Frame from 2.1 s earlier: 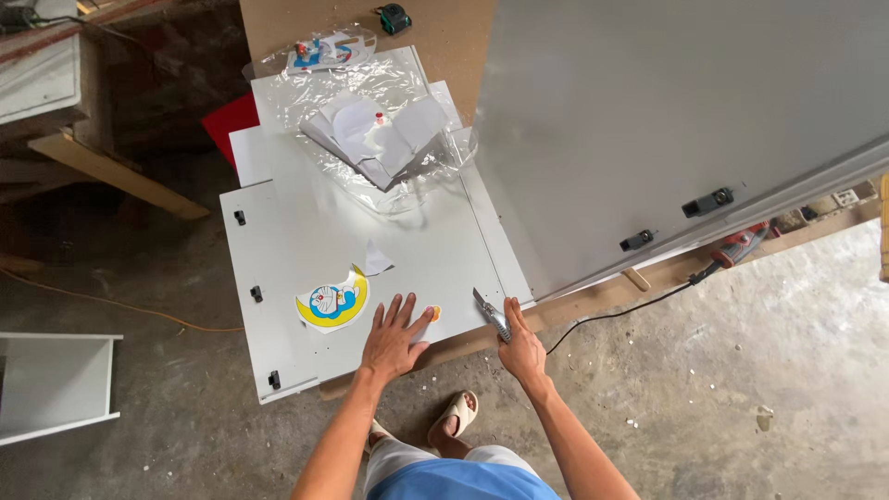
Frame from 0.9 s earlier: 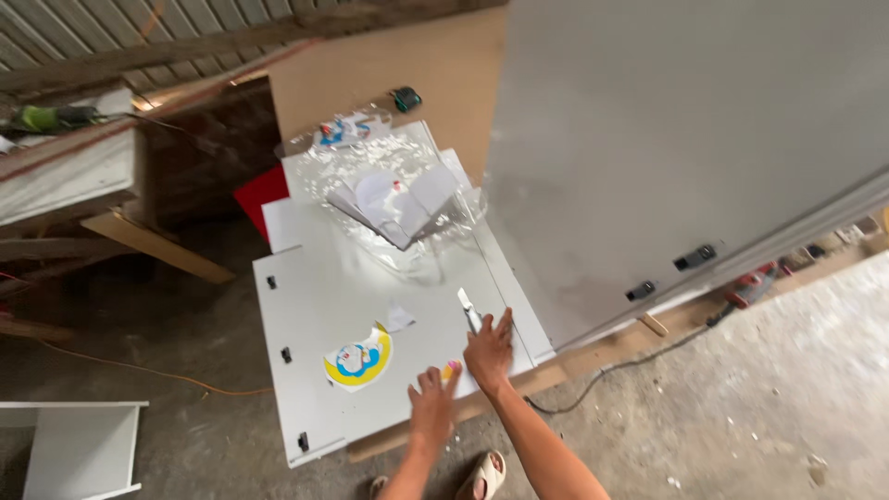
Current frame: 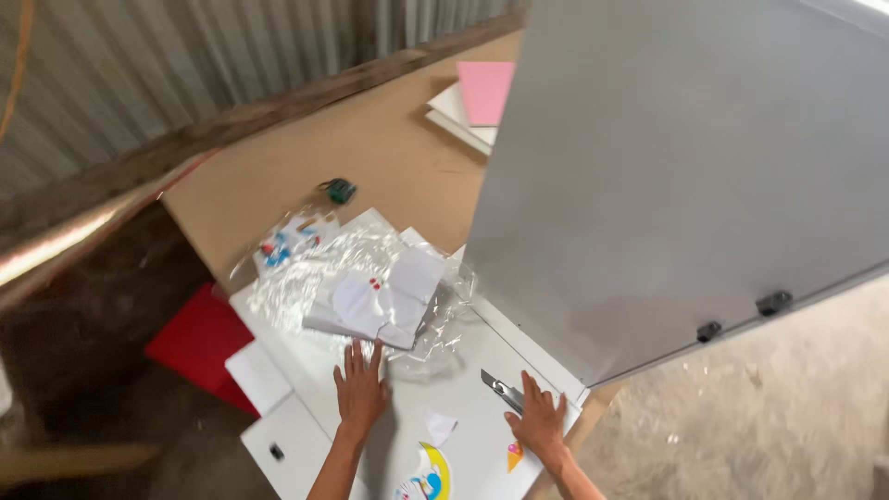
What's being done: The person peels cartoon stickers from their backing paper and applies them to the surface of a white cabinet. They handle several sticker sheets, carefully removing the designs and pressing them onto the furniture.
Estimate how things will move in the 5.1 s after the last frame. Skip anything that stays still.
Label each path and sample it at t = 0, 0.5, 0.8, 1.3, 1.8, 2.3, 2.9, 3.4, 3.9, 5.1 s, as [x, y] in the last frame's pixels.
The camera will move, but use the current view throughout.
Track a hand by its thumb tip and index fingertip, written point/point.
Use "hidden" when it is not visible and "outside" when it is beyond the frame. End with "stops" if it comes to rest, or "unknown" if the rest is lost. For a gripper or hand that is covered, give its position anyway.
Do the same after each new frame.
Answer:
curvy-cut backing sheet with cherry sticker: [385, 292] [398, 296] [341, 272] [317, 294] [338, 276] stops
large folded white sticker sheet: [354, 328] [354, 328] [354, 328] [354, 328] [391, 300] [481, 490] outside outside outside outside
ice cream cone sticker: hidden hidden [392, 293] [392, 293] [390, 280] [439, 454] outside outside outside outside
left hand: [382, 383]/[377, 339] [377, 326]/[347, 302] [303, 295]/[297, 291] [300, 335]/[298, 328] [369, 332]/[373, 333] outside outside outside outside outside
right hand: [508, 415]/[525, 373] outside/[569, 485] outside/[559, 487] [468, 493]/[479, 453] [473, 485]/[486, 463] [492, 479]/[488, 465] outside outside outside outside

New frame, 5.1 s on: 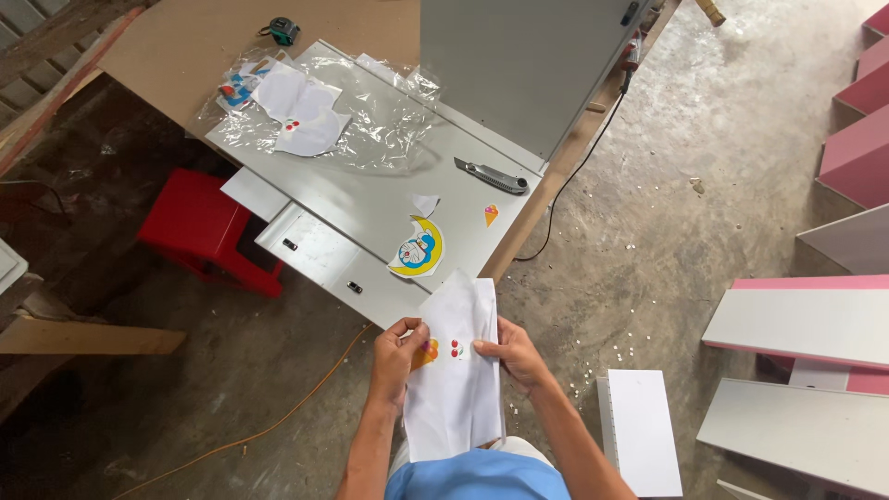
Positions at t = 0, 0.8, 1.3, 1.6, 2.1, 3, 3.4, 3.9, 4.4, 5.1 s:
large folded white sticker sheet: [454, 367] [472, 339] [484, 362] [492, 380] [496, 381] [494, 388] stops
ice cream cone sticker: [426, 351] [454, 332] [474, 331] [485, 331] [487, 328] [482, 333] stops
left hand: [424, 327]/[425, 328] [468, 330]/[464, 335] [483, 333]/[485, 331] [496, 335]/[493, 340] [499, 331]/[489, 339] [501, 338]/[494, 342] [495, 340]/[490, 344] [489, 341]/[483, 345] [485, 337]/[480, 343] [481, 342]/[508, 326]
right hand: [468, 346]/[471, 316] [468, 338]/[471, 316] [481, 338]/[482, 294] [503, 326]/[506, 328] [513, 331]/[514, 334] [507, 339]/[513, 342] [505, 341]/[511, 343] [504, 343]/[500, 347] [502, 338]/[505, 344] [498, 337]/[497, 341]

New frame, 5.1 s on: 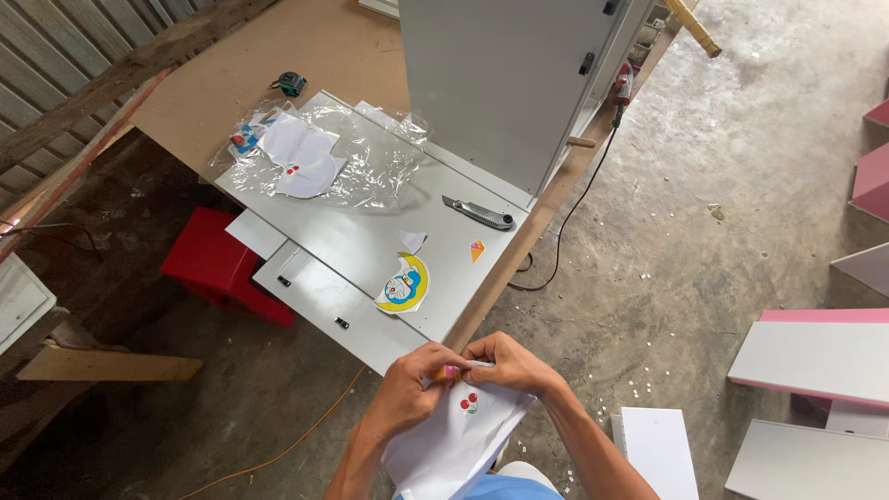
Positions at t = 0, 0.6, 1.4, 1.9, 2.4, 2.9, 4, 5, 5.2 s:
large folded white sticker sheet: [454, 431] [453, 433] [446, 421] [436, 245] [422, 221] stops
ice cream cone sticker: [449, 372] [445, 383] [369, 376] [399, 343] [427, 327] [436, 315] stops
left hand: [444, 382]/[470, 367] [442, 376]/[448, 378] [374, 376]/[375, 373] [395, 331]/[393, 328] [420, 321]/[421, 319] [404, 315]/[401, 302] [421, 326]/[415, 325] [423, 324]/[405, 299] [426, 326]/[410, 308]
right hand: [468, 376]/[467, 381] [464, 376]/[466, 384] [469, 373]/[479, 376] [466, 250]/[477, 251] [435, 321]/[433, 309] [441, 309]/[442, 310] stops

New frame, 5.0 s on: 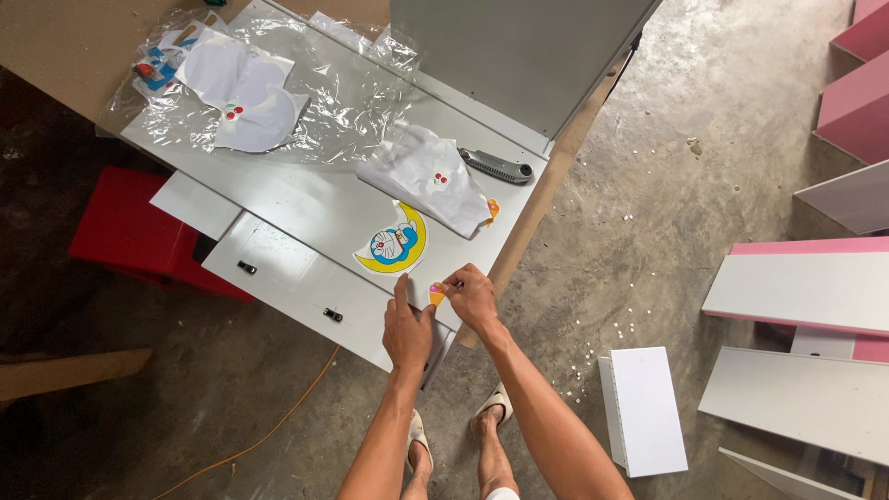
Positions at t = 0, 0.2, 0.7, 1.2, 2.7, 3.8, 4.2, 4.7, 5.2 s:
left hand: [431, 307]/[405, 278] [433, 308]/[412, 288] [433, 305]/[431, 310] [434, 312]/[435, 305] [408, 300]/[418, 270] [406, 337]/[438, 308] [395, 333]/[425, 326] [405, 343]/[437, 301] [408, 337]/[430, 285]
right hand: [444, 287]/[445, 285] [444, 285]/[445, 285] [445, 287]/[446, 286] [451, 284]/[450, 283] [459, 292]/[455, 282] [435, 287]/[456, 271] [433, 310]/[451, 276] [453, 336]/[450, 281] [464, 346]/[454, 300]

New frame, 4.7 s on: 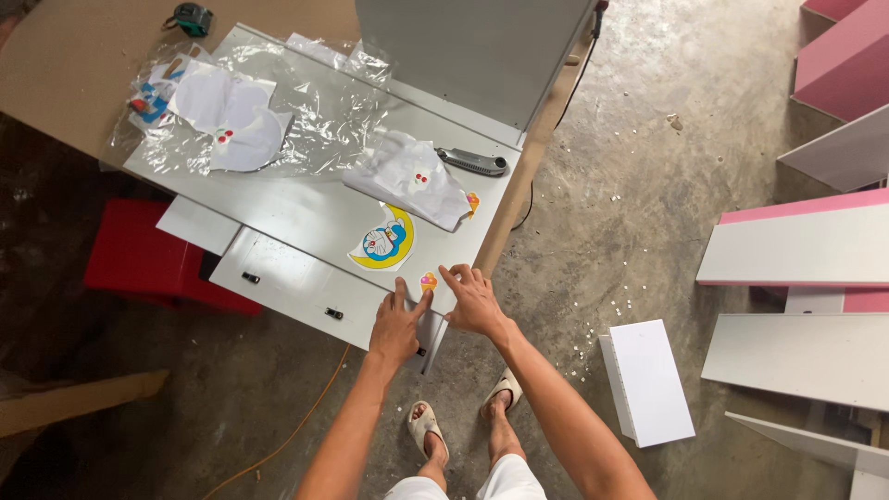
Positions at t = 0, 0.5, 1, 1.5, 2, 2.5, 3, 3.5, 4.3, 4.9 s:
left hand: [404, 333]/[430, 292] [406, 327]/[422, 277] [424, 333]/[428, 314] [433, 328]/[423, 292] [436, 314]/[423, 283] [408, 284]/[398, 307] [424, 293]/[406, 305] [423, 292]/[406, 303] [423, 304]/[409, 307] [424, 302]/[410, 307]
right hand: [447, 322]/[440, 271] [458, 331]/[445, 289] [471, 325]/[444, 294] [466, 327]/[437, 297] [472, 328]/[440, 301] stops

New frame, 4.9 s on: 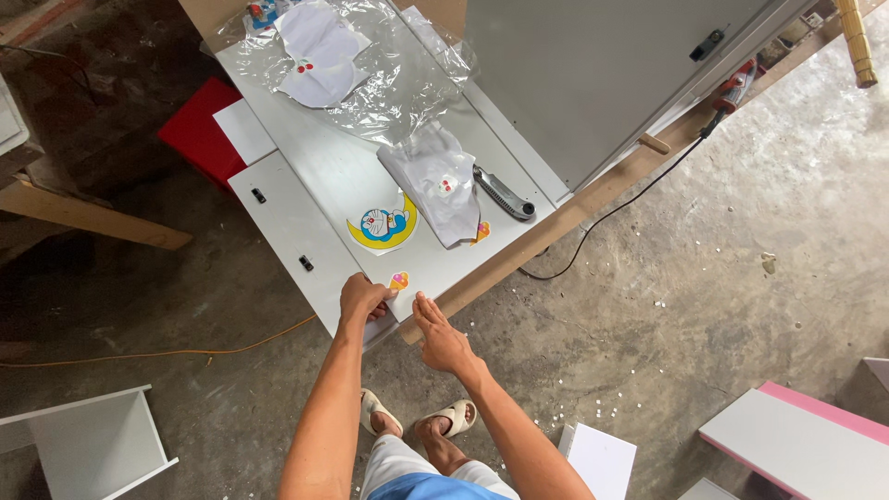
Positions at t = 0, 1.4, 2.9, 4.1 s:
large folded white sticker sheet: [435, 182] [435, 182] [435, 182] [388, 133]
left hand: [391, 296]/[378, 294] [305, 257]/[312, 253] [383, 232]/[406, 197] [336, 118]/[341, 90]
right hand: [423, 348]/[413, 303] [404, 350]/[415, 311] [408, 347]/[394, 349] [400, 364]/[394, 368]

